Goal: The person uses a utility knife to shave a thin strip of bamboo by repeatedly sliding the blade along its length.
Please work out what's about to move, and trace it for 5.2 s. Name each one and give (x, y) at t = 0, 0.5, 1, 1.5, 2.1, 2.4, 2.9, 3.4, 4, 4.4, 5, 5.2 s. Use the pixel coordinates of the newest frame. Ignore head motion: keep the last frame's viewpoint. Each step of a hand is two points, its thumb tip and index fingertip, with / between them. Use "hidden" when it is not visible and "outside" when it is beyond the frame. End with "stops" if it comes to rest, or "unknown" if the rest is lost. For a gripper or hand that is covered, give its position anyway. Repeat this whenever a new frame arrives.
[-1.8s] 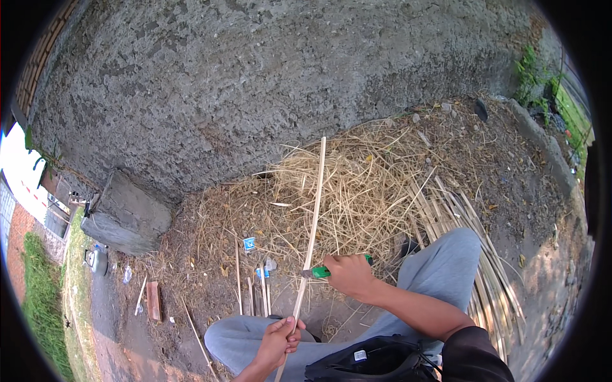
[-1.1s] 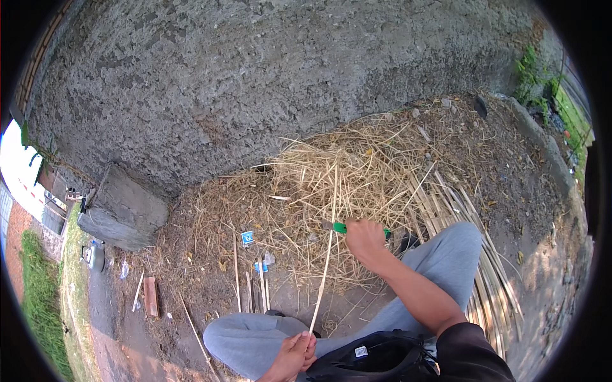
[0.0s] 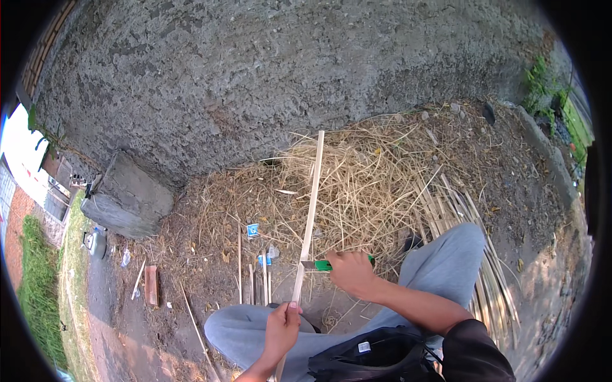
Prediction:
long pale bamboo strip: (305, 254) (320, 245) (319, 253) (326, 264) (319, 287) (325, 300) (300, 269) (321, 252) (336, 284) (308, 277) (323, 286) (320, 297)
green utility knife: (334, 264) (343, 251) (342, 248) (352, 230) (358, 223) (383, 221) (344, 240) (339, 260) (370, 211) (352, 234) (360, 224) (367, 220)
left hand: (294, 307)/(299, 318) (306, 302)/(309, 311) (308, 308)/(312, 320) (308, 325)/(310, 338) (290, 361)/(290, 367) outside (293, 326)/(300, 333) (311, 309)/(310, 309) (306, 349)/(306, 347) (284, 345)/(284, 344) (293, 354)/(294, 355) (288, 369)/(290, 368)
right hand: (337, 261)/(337, 257) (345, 249)/(347, 248) (347, 245)/(348, 242) (356, 229)/(356, 230) (360, 224)/(361, 226) (380, 223)/(380, 224) (342, 245)/(346, 245) (343, 260)/(344, 257) (372, 216)/(371, 214) (356, 238)/(356, 235) (363, 228)/(363, 227) (371, 222)/(370, 222)

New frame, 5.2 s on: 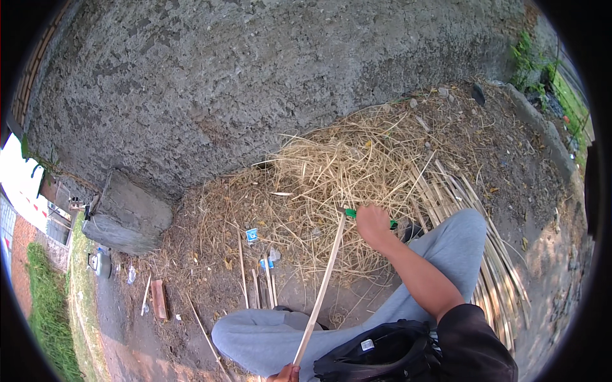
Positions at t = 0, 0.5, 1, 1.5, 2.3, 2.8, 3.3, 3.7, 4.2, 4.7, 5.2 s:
long pale bamboo strip: (320, 298) (309, 285) (305, 275) (312, 270) (305, 294) (256, 272) (256, 236) (271, 219) (268, 212) (252, 209) (247, 152)
green utility knife: (361, 216) (335, 254) (333, 259) (334, 256) (374, 205) (372, 231) (348, 192) (354, 193) (362, 187) (353, 196) (352, 179)
left hand: (295, 371)/(297, 371) (290, 354)/(290, 350) (295, 340)/(300, 354) (301, 332)/(307, 344) (281, 373)/(290, 378) (232, 322)/(235, 324) (258, 245)/(250, 240) (269, 225)/(267, 216) (270, 217)/(264, 210) (286, 210)/(285, 207) (266, 211)/(268, 212)
right hand: (365, 217)/(365, 217) (340, 257)/(338, 252) (335, 260)/(336, 257) (334, 255)/(336, 254) (373, 213)/(377, 211) (372, 232)/(372, 231) (348, 192)/(338, 178) (358, 194)/(345, 182) (362, 186)/(351, 177) (344, 198)/(342, 191) (333, 188)/(346, 192)

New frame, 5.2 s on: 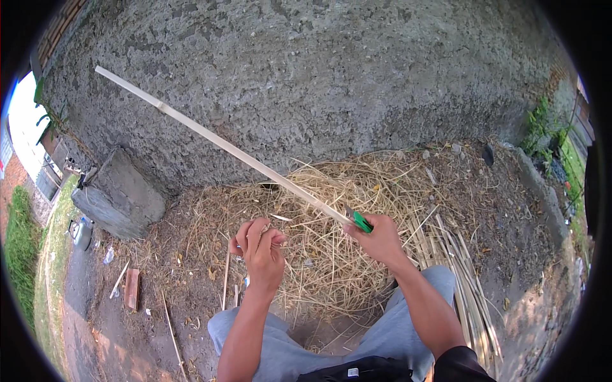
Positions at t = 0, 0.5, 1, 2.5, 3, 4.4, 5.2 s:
long pale bamboo strip: (268, 173) (324, 147) (392, 147) (411, 157) (410, 179) (405, 160) (326, 232)
green utility knife: (364, 223) (352, 229) (362, 232) (374, 226) (393, 214) (354, 234) (344, 244)
left hand: (276, 238)/(278, 240) (342, 267)/(334, 253) (321, 251)/(325, 253) (311, 239)/(316, 244) (248, 229)/(251, 227) (325, 249)/(318, 250) (295, 292)/(297, 283)
right hand: (345, 228)/(355, 234) (335, 227)/(330, 223) (347, 225)/(348, 223) (359, 218)/(359, 218) (376, 208)/(377, 208) (339, 227)/(342, 223) (323, 247)/(317, 246)

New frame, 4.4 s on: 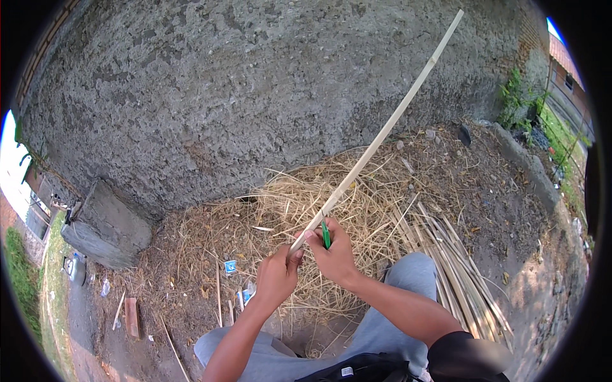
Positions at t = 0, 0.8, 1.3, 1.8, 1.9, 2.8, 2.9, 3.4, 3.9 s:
long pale bamboo strip: (368, 155) (299, 238) (281, 255) (283, 258) (284, 258) (291, 249) (291, 247) (289, 242) (297, 234)
green utility knife: (326, 236) (318, 247) (311, 260) (310, 285) (310, 287) (313, 288) (313, 289) (313, 280) (319, 258)
left hand: (300, 254)/(294, 256) (276, 300)/(279, 291) (274, 292)/(287, 297) (278, 298)/(292, 296) (279, 298)/(293, 296) (282, 293)/(297, 301) (284, 295)/(297, 304) (286, 293)/(297, 302) (291, 300)/(300, 310)
right hand: (309, 231)/(313, 227) (297, 253)/(292, 252) (311, 265)/(307, 253) (308, 290)/(302, 278) (307, 293)/(300, 281) (307, 298)/(305, 289) (307, 297)/(305, 289) (306, 290)/(304, 280) (312, 262)/(312, 255)

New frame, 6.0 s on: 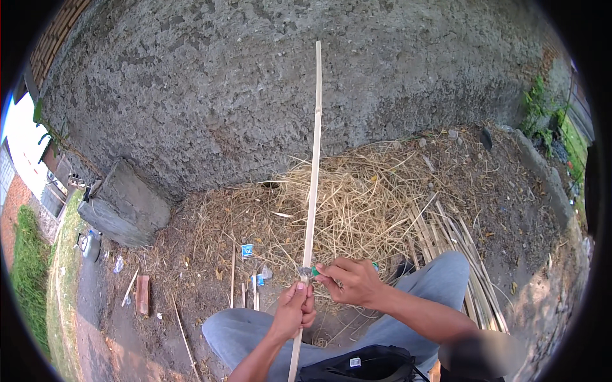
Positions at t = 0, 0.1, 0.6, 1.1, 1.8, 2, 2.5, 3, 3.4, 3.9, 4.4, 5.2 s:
long pale bamboo strip: (311, 223) (309, 225) (313, 224) (325, 217) (330, 249) (326, 250) (326, 246) (324, 240) (320, 237) (326, 241) (328, 241) (329, 236)
green utility knife: (330, 271) (329, 270) (334, 262) (345, 233) (373, 197) (366, 200) (371, 187) (378, 196) (374, 216) (333, 299) (334, 293) (343, 260)
left hand: (302, 282)/(310, 294) (302, 283)/(310, 295) (307, 283)/(315, 295) (305, 294)/(309, 308) (280, 354)/(281, 368) (281, 355)/(282, 369) (278, 367)/(280, 375) (274, 367)/(279, 375) (282, 356)/(285, 364) (310, 311)/(316, 314) (316, 308)/(319, 315) (310, 322)/(309, 327)
right hand: (322, 278)/(322, 270) (321, 278)/(320, 269) (324, 269)/(324, 261) (337, 236)/(337, 229) (364, 195)/(369, 195) (356, 196)/(360, 194) (368, 183)/(371, 183) (376, 196)/(374, 202) (366, 212)/(367, 212) (325, 307)/(325, 298) (327, 301)/(326, 291) (334, 266)/(336, 256)

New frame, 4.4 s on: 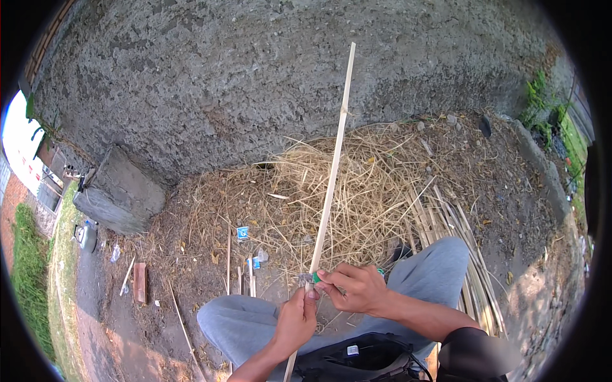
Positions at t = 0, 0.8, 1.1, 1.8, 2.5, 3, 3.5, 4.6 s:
long pale bamboo strip: (324, 223) (326, 218) (327, 221) (332, 243) (325, 233) (322, 238) (324, 252) (326, 254)
green utility knife: (331, 277) (340, 243) (345, 235) (376, 197) (332, 278) (335, 265) (351, 226) (394, 172)
left hand: (312, 293)/(315, 300) (307, 308)/(305, 313) (300, 321)/(298, 322) (279, 358)/(278, 361) (295, 334)/(295, 341) (292, 345)/(291, 348) (282, 365)/(281, 364) outside
right hand: (323, 286)/(323, 275) (331, 249)/(333, 239) (333, 237)/(336, 229) (369, 195)/(367, 197) (322, 285)/(324, 277) (328, 268)/(328, 260) (342, 228)/(343, 224) (390, 178)/(389, 180)

